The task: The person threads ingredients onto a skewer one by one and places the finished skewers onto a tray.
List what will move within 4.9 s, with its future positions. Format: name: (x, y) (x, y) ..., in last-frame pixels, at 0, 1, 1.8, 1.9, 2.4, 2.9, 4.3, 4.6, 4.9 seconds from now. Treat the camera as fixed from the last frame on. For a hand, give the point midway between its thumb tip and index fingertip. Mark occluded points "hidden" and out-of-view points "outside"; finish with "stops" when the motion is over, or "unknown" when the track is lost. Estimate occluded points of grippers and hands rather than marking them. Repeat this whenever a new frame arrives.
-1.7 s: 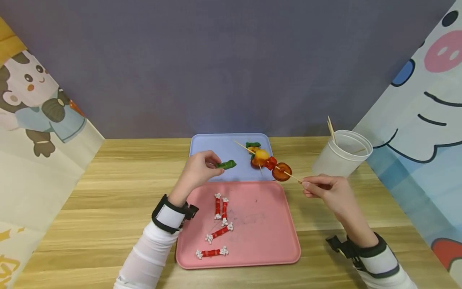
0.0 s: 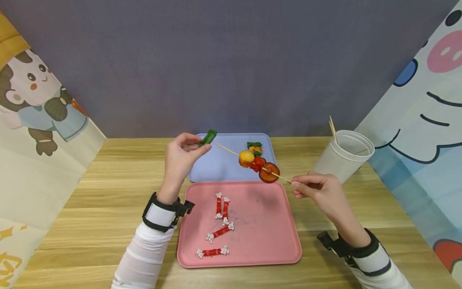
skewer with mushroom, red and yellow pieces: (258, 165) (258, 164) (255, 166) (255, 166) (254, 168) (251, 170) (242, 158) stops
green toy vegetable piece: (209, 137) (215, 140) (226, 147) (227, 147) (235, 154) (236, 153) (238, 146) stops
left hand: (207, 144) (214, 147) (226, 154) (226, 154) (233, 161) (235, 159) (185, 163) stops
right hand: (295, 183) (294, 185) (289, 189) (288, 189) (284, 191) (276, 198) (249, 178) stops

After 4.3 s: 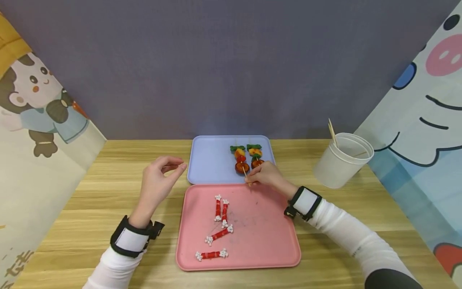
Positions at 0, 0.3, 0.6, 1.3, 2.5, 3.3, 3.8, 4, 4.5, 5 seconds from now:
bamboo skewer: (359, 154) (359, 154) (359, 154) (359, 154) (356, 156) (355, 153) (341, 157) (335, 160) (289, 156) (278, 156)
left hand: (184, 165) (185, 165) (186, 165) (191, 162) (204, 158) (209, 153) (221, 150) (229, 149) (249, 152) (261, 163)
right hand: (249, 180) (247, 181) (247, 181) (292, 154) (369, 150) (389, 148) unknown

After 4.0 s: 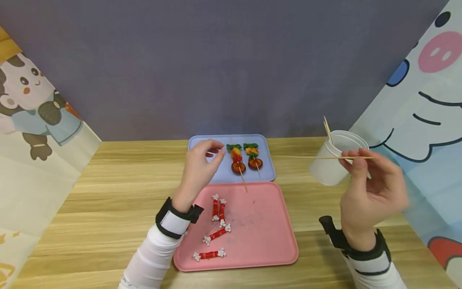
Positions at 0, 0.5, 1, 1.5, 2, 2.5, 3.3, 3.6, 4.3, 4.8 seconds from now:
bamboo skewer: (330, 157) (285, 154) (274, 155) (264, 143) (241, 139) (245, 147) (263, 152) (272, 153) (279, 152) (280, 151)
left hand: (226, 149) (245, 151) (257, 162) (255, 160) (256, 157) (259, 160) (242, 189) (231, 200) (224, 204) (221, 205)
right hand: (364, 154) (320, 149) (304, 148) (300, 148) (284, 173) (277, 187) (296, 188) (305, 188) (312, 186) (313, 186)

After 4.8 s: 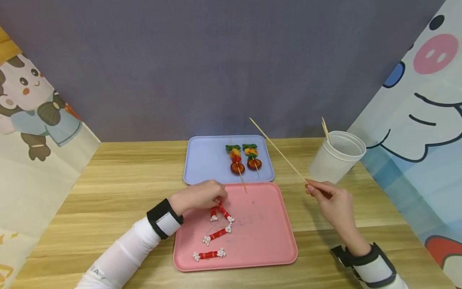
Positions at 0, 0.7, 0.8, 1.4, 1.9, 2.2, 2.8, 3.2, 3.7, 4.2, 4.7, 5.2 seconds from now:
bamboo skewer: (279, 152) (269, 153) (264, 151) (256, 151) (249, 156) (243, 157) (244, 158) (245, 159) (246, 159) (247, 160) (244, 160) (247, 157)
red toy sausage with white ends: (224, 212) (225, 190) (223, 179) (214, 151) (202, 134) (198, 127) (202, 128) (205, 130) (207, 133) (206, 133) (226, 146) (253, 165)
left hand: (221, 205) (220, 189) (217, 181) (207, 156) (196, 139) (192, 133) (197, 134) (199, 135) (200, 138) (202, 139) (224, 151) (249, 169)
right hand: (312, 185) (304, 185) (301, 183) (295, 183) (289, 184) (286, 185) (285, 185) (285, 185) (286, 184) (285, 184) (279, 189) (275, 195)

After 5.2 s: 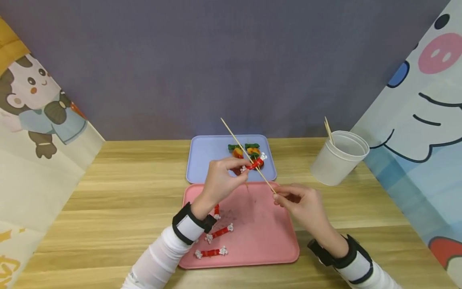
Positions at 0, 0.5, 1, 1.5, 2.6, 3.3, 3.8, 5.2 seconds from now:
bamboo skewer: (249, 157) (250, 157) (253, 157) (277, 157) hidden (285, 157) (271, 153) (245, 161)
red toy sausage with white ends: (255, 164) (265, 176) (269, 174) (291, 174) hidden (299, 172) (288, 169) (267, 177)
red toy sausage with white ends: (217, 209) (217, 209) (217, 209) (217, 209) (216, 209) (216, 208) (219, 185) (204, 130)
left hand: (251, 169) (262, 180) (258, 183) (223, 191) (213, 201) (210, 201) (216, 183) (199, 134)
right hand: (276, 194) (277, 195) (282, 191) (304, 189) unknown

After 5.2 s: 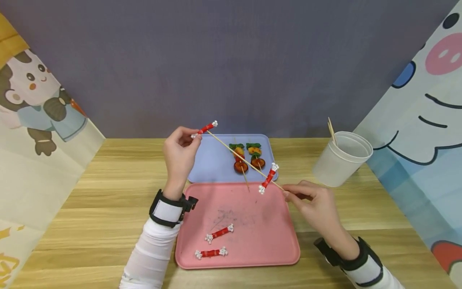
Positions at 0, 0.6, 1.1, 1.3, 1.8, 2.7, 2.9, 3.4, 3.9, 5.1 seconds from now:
bamboo skewer: (246, 161) (247, 162) (248, 162) (247, 161) (249, 161) (252, 162) (252, 161) (253, 162) (253, 161) (282, 166)
red toy sausage with white ends: (269, 178) (269, 179) (269, 179) (268, 178) (269, 177) (270, 177) (270, 178) (270, 178) (272, 176) (298, 178)
red toy sausage with white ends: (206, 129) (209, 129) (209, 131) (217, 136) (228, 142) (252, 160) (253, 159) (259, 165) (260, 165) (286, 168)
left hand: (200, 133) (202, 134) (204, 138) (212, 141) (223, 147) (249, 166) (250, 168) (256, 172) (255, 173) (231, 229)
right hand: (286, 192) (286, 192) (287, 192) (286, 191) (287, 191) (286, 192) (286, 193) (285, 193) (288, 192) (315, 191)

